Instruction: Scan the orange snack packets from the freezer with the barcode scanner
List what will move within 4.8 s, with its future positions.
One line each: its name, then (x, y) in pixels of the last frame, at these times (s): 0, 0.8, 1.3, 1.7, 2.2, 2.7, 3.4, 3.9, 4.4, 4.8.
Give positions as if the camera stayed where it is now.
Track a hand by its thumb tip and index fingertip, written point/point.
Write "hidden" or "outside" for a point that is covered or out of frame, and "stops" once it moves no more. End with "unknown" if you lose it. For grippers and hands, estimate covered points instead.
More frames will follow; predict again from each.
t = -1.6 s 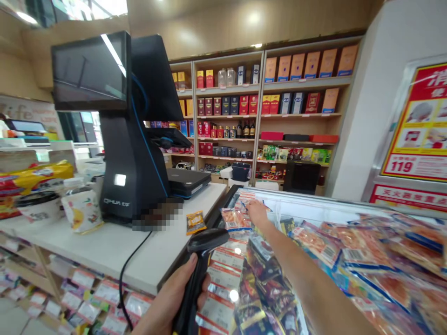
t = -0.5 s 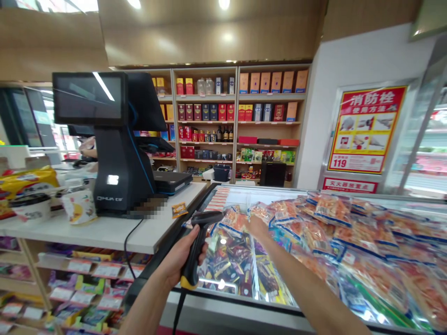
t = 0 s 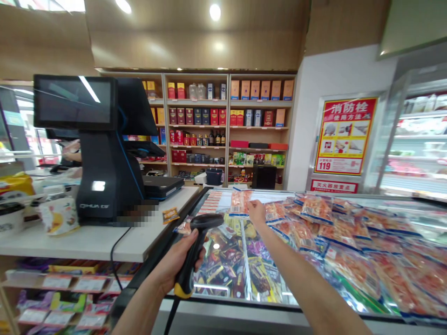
black and yellow barcode scanner: (196, 244) (215, 234) (193, 229) (166, 237) (182, 238) (212, 233) (231, 220) (238, 225) (238, 219) (258, 221)
orange snack packet: (240, 202) (272, 195) (285, 205) (285, 205) (285, 205) (285, 205) (285, 205) hidden hidden hidden
orange snack packet: (185, 226) (185, 226) (190, 228) (193, 230) (215, 201) (247, 192) (287, 195) stops
left hand: (199, 231)/(207, 241) (218, 220)/(223, 231) (195, 216)/(201, 224) (170, 225)/(175, 237) (184, 226)/(191, 235) (215, 220)/(223, 231) (233, 207)/(238, 218) (240, 211)/(246, 221) (238, 208)/(244, 217) (250, 209)/(249, 209)
right hand: (249, 203)/(247, 204) (279, 197)/(278, 198) (249, 204)/(249, 202) (206, 221)/(208, 218) (230, 204)/(227, 204) (257, 198)/(254, 199) (296, 194)/(296, 194) unknown

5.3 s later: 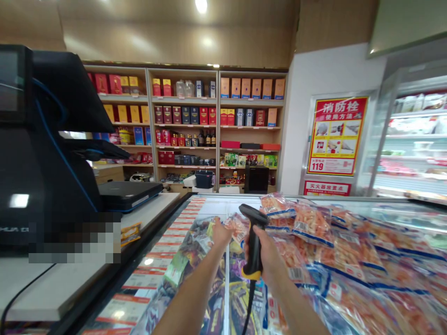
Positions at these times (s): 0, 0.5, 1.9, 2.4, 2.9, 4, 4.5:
black and yellow barcode scanner: (254, 237) (229, 270) (253, 240) (259, 237) (273, 230) (284, 264) (241, 270)
orange snack packet: (238, 226) (192, 228) (185, 226) (186, 214) (179, 217) (175, 218) (175, 218)
orange snack packet: (291, 317) (291, 317) (291, 317) (291, 317) (291, 317) (245, 280) (183, 227)
left hand: (232, 230)/(221, 218) (186, 227)/(181, 220) (183, 237)/(193, 229) (177, 225)/(181, 223) (176, 224)/(176, 216) (225, 249)/(226, 251) (165, 231)/(169, 230)
right hand: (254, 226)/(250, 237) (226, 250)/(221, 271) (249, 227)/(249, 240) (255, 225)/(254, 236) (271, 220)/(270, 229) (279, 247)/(277, 265) (241, 250)/(235, 266)

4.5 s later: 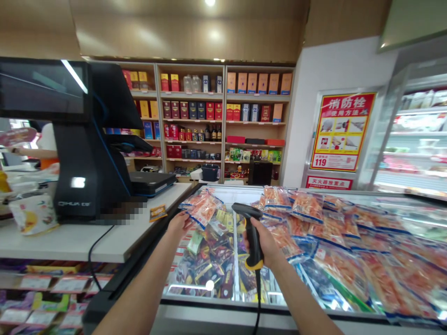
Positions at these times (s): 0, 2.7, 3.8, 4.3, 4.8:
black and yellow barcode scanner: (251, 232) (307, 221) (265, 220) (312, 223) (320, 230)
orange snack packet: (203, 207) (177, 222) stops
orange snack packet: hidden (263, 194) hidden (201, 202) (201, 202)
left hand: (188, 209)/(190, 209) (253, 197)/(253, 198) unknown
right hand: (251, 219)/(246, 230) (305, 209)/(300, 221) (262, 208)/(262, 219) (308, 213)/(307, 222) (316, 217)/(314, 228)

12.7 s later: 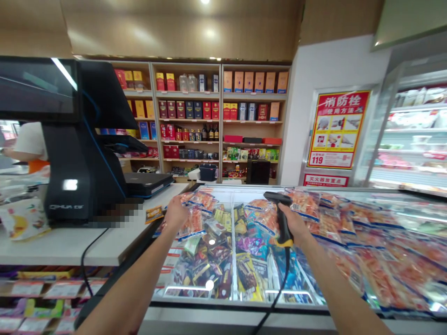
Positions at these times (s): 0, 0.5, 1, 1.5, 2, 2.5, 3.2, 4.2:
black and yellow barcode scanner: (281, 216) (312, 224) (307, 226) (265, 221) (246, 226) (246, 217) (253, 218) (296, 217)
orange snack packet: (269, 219) (269, 219) (267, 221) (219, 197) (208, 195) (193, 200) (153, 241) (155, 242)
left hand: (187, 208)/(185, 199) (255, 218)/(249, 214) (257, 218)/(254, 218) (217, 202)/(217, 201) (206, 199)/(206, 198) (190, 209)/(188, 207) (147, 245)/(145, 237) (252, 217)/(252, 207)
right hand: (278, 205)/(277, 216) (307, 212)/(306, 223) (302, 213)/(301, 225) (263, 208)/(260, 222) (243, 211)/(240, 221) (241, 204)/(240, 214) (250, 207)/(250, 215) (291, 207)/(291, 215)

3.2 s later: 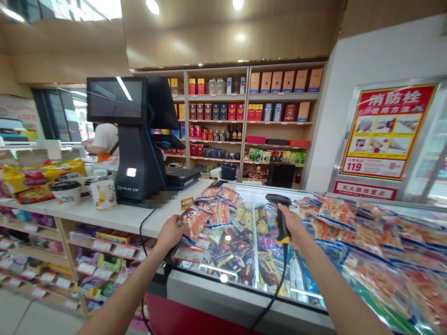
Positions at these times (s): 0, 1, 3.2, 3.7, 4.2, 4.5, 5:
black and yellow barcode scanner: (281, 216) (328, 221) (289, 229) (294, 219) (309, 219) (332, 219) (402, 232)
orange snack packet: hidden (283, 203) (247, 194) (226, 210) (204, 223) (204, 228) (204, 228)
left hand: (186, 225)/(184, 219) (277, 216)/(277, 207) (242, 191)/(240, 191) (223, 211)/(222, 212) (198, 220)/(194, 210) (220, 209)/(218, 195) (300, 218)/(290, 202)
right hand: (278, 205)/(278, 212) (323, 210)/(322, 219) (285, 214)/(283, 226) (291, 206)/(289, 218) (305, 207)/(303, 215) (326, 207)/(326, 216) (393, 218)/(391, 228)

